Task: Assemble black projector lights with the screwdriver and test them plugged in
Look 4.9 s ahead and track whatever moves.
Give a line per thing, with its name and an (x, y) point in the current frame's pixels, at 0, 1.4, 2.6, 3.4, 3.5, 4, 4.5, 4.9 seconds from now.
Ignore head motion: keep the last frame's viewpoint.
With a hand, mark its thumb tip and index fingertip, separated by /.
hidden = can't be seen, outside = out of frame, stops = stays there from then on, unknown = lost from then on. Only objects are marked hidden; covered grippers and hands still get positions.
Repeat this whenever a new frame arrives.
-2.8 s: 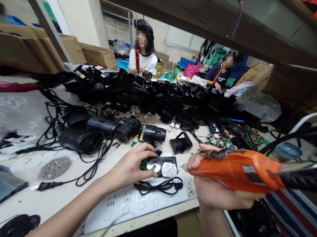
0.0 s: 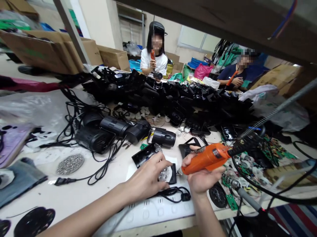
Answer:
orange electric screwdriver: (207, 159) hidden (215, 141) (215, 141) (215, 141) (215, 141) (215, 141) (216, 138)
white LED module with motor: (165, 174) (156, 164) (164, 170) (167, 172) stops
left hand: (167, 186)/(173, 168) (157, 170)/(154, 155) (157, 173)/(161, 174) (162, 185)/(167, 169) (162, 185)/(168, 168) (167, 178)/(167, 167) (162, 174)/(166, 166) (169, 177)/(167, 163)

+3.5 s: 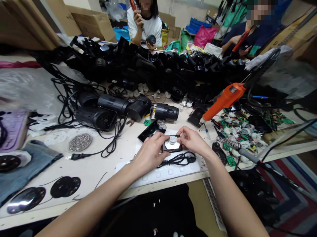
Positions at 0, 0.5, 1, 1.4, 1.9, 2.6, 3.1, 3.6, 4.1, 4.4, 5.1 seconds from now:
orange electric screwdriver: (224, 101) (224, 101) (224, 101) (225, 101) (202, 101) (178, 115) (175, 115) (173, 115) (199, 116) (200, 116) (190, 111)
left hand: (169, 153)/(173, 139) (173, 147)/(171, 138) (168, 144)/(171, 138) (174, 146)/(172, 135) (175, 147)/(177, 137) (174, 146)/(174, 139) (168, 144)/(166, 145) (168, 144)/(167, 146) (174, 147)/(177, 136) (175, 146)/(178, 141) (176, 147)/(177, 143)
right hand: (179, 139)/(177, 138) (179, 142)/(178, 139) (179, 142)/(178, 139) (209, 106)/(222, 101) (260, 111)/(207, 98) (220, 121)/(175, 116) (214, 119)/(171, 119) (223, 121)/(173, 115) (237, 121)/(188, 115) (236, 125)/(188, 116) (225, 120)/(184, 118)

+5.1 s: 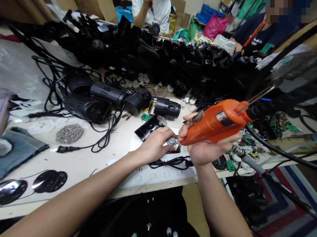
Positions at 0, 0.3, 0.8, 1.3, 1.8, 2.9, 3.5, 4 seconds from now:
orange electric screwdriver: (215, 123) (212, 121) (198, 115) (197, 113) (246, 116) (190, 117) (182, 115) (224, 119)
left hand: (174, 147)/(175, 143) (175, 147)/(176, 142) (172, 147)/(171, 143) (171, 146)/(172, 142) (168, 148)/(171, 140) (166, 149)/(166, 144) (166, 149)/(167, 144) (171, 147)/(172, 141)
right hand: (243, 128)/(188, 120) (244, 121)/(185, 118) (225, 124)/(176, 116) (225, 120)/(175, 120) (293, 119)/(184, 112) (223, 118)/(162, 116) (208, 114)/(159, 123) (272, 121)/(197, 111)

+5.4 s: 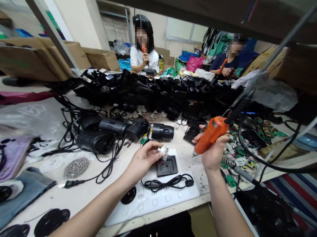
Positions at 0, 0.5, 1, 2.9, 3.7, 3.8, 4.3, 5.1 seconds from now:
orange electric screwdriver: (212, 135) (214, 124) stops
white LED module with motor: (163, 153) (157, 151) (151, 148) (155, 150) (153, 149) (152, 148) (123, 131) (122, 155)
bundled black power cord: (168, 184) (168, 184) (168, 184) (168, 184) (166, 181) (165, 180) (156, 132) hidden
small green wired circuit board: hidden hidden hidden (153, 161) (144, 166) (144, 166) (129, 175) (93, 198)
left hand: (162, 154)/(162, 147) (156, 153)/(158, 143) (151, 150)/(152, 143) (155, 147)/(155, 143) (151, 145)/(153, 142) (150, 146)/(151, 141) (120, 131)/(121, 121) (121, 150)/(123, 143)
right hand: (230, 138)/(199, 131) (168, 150)/(166, 148) (158, 149)/(159, 145) (194, 208)/(193, 220) (189, 183)/(190, 188) (187, 179)/(189, 186) (163, 131)/(166, 137) (139, 143)/(133, 140)

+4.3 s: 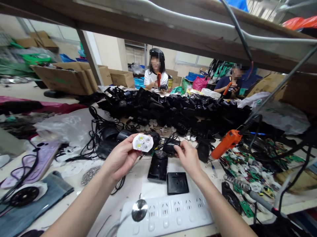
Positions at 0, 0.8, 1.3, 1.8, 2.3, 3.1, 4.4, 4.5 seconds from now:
white LED module with motor: (143, 143) (142, 166) (165, 166) (166, 167) (167, 167) (172, 165) (177, 174) (177, 174)
small green wired circuit board: (149, 187) (117, 207) (149, 198) (153, 195) (153, 195) (163, 189) (168, 199) (168, 199)
left hand: (140, 143)/(143, 135) (142, 161)/(143, 155) (166, 165)/(166, 158) (167, 166)/(167, 160) (167, 169)/(169, 161) (163, 174)/(169, 178) (176, 171)/(181, 168) (177, 171)/(181, 167)
right hand: (176, 146)/(179, 151) (154, 156)/(148, 153) (172, 175)/(170, 161) (169, 176)/(169, 160) (170, 175)/(170, 163) (173, 171)/(177, 164) (180, 173)/(176, 167) (181, 173)/(178, 169)

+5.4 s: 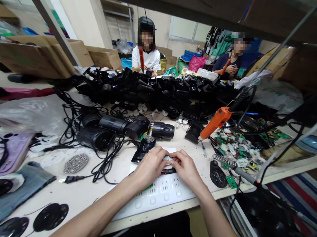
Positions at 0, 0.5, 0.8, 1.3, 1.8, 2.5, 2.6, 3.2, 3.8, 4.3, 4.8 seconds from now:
orange electric screwdriver: (216, 123) (216, 123) (216, 123) (216, 123) (210, 120) (193, 136) (191, 137) (181, 137) stops
left hand: (168, 159)/(170, 157) (167, 161)/(171, 157) (166, 162)/(172, 158) (166, 164)/(170, 152) (170, 166)/(168, 151) (168, 165)/(169, 155) (168, 165)/(169, 156) (168, 164)/(167, 162) (170, 166)/(166, 161) (168, 164)/(167, 162) (167, 165)/(166, 163)
right hand: (173, 160)/(168, 157) (174, 161)/(169, 157) (173, 164)/(169, 158) (176, 163)/(172, 155) (200, 120)/(210, 114) (217, 139)/(182, 127) (214, 138)/(181, 128) (197, 140)/(173, 136) (197, 137)/(172, 136) (201, 143)/(174, 136) (198, 143)/(172, 140)

